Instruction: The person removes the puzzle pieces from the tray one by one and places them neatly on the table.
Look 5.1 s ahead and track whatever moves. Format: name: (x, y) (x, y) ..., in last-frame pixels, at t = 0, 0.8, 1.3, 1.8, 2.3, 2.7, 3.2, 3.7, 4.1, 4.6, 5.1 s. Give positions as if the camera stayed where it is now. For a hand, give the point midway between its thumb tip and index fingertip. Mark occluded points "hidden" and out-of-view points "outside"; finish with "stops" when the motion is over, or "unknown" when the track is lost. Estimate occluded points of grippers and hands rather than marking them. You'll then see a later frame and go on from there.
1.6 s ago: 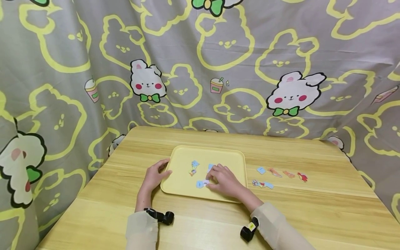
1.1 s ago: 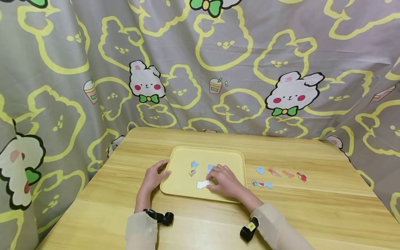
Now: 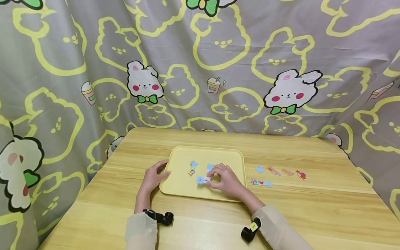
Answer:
long blue and white puzzle piece: (203, 180) (212, 179) (216, 178) (224, 178) (231, 177) (237, 178) (246, 178) (255, 178) (262, 179) (271, 180) (277, 181)
right hand: (207, 182) (216, 182) (221, 181) (228, 181) (235, 181) (241, 181) (251, 182) (260, 182) (267, 183) (277, 184) (284, 186)

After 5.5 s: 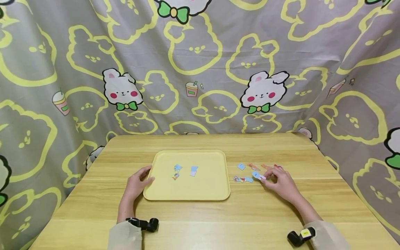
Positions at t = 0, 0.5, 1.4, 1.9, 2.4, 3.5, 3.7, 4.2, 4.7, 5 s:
right hand: (265, 181) (266, 182) (266, 183) (266, 183) (266, 182) (248, 178) (244, 177) (234, 176) (222, 175) (217, 174)

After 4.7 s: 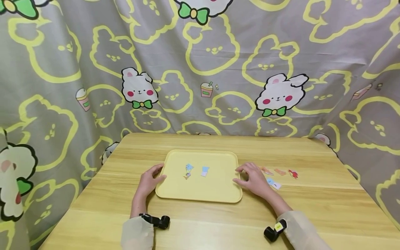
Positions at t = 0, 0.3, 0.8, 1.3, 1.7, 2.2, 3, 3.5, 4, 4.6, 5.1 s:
right hand: (235, 177) (229, 176) (220, 174) (213, 173) (208, 173) (205, 174) (203, 174) (204, 173) stops

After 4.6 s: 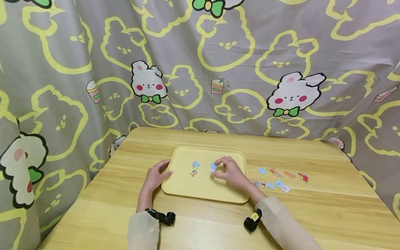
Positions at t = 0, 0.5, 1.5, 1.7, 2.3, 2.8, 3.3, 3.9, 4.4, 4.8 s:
short blue and pale pink puzzle piece: (213, 168) (215, 168) (226, 168) (228, 168) (234, 168) (242, 169) (251, 172) (263, 174) (273, 176) (279, 177)
right hand: (213, 171) (214, 171) (225, 170) (228, 170) (234, 170) (242, 172) (252, 174) (265, 177) (273, 179) (281, 180)

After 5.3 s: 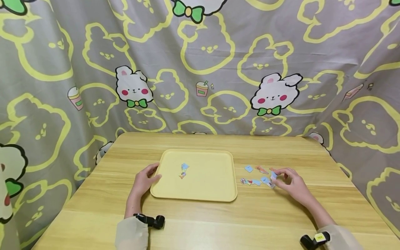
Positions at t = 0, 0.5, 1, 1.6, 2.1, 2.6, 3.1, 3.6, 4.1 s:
short blue and pale pink puzzle piece: (274, 177) (281, 179) (283, 180) stops
right hand: (276, 178) (283, 180) (285, 182) (284, 184) (283, 184) (283, 184) (283, 184) (282, 181) (269, 178)

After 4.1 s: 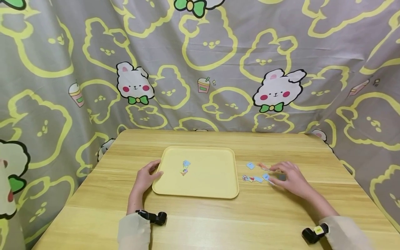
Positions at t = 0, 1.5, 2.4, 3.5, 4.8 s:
right hand: (271, 176) (221, 173) (200, 173) (186, 171) (183, 171)

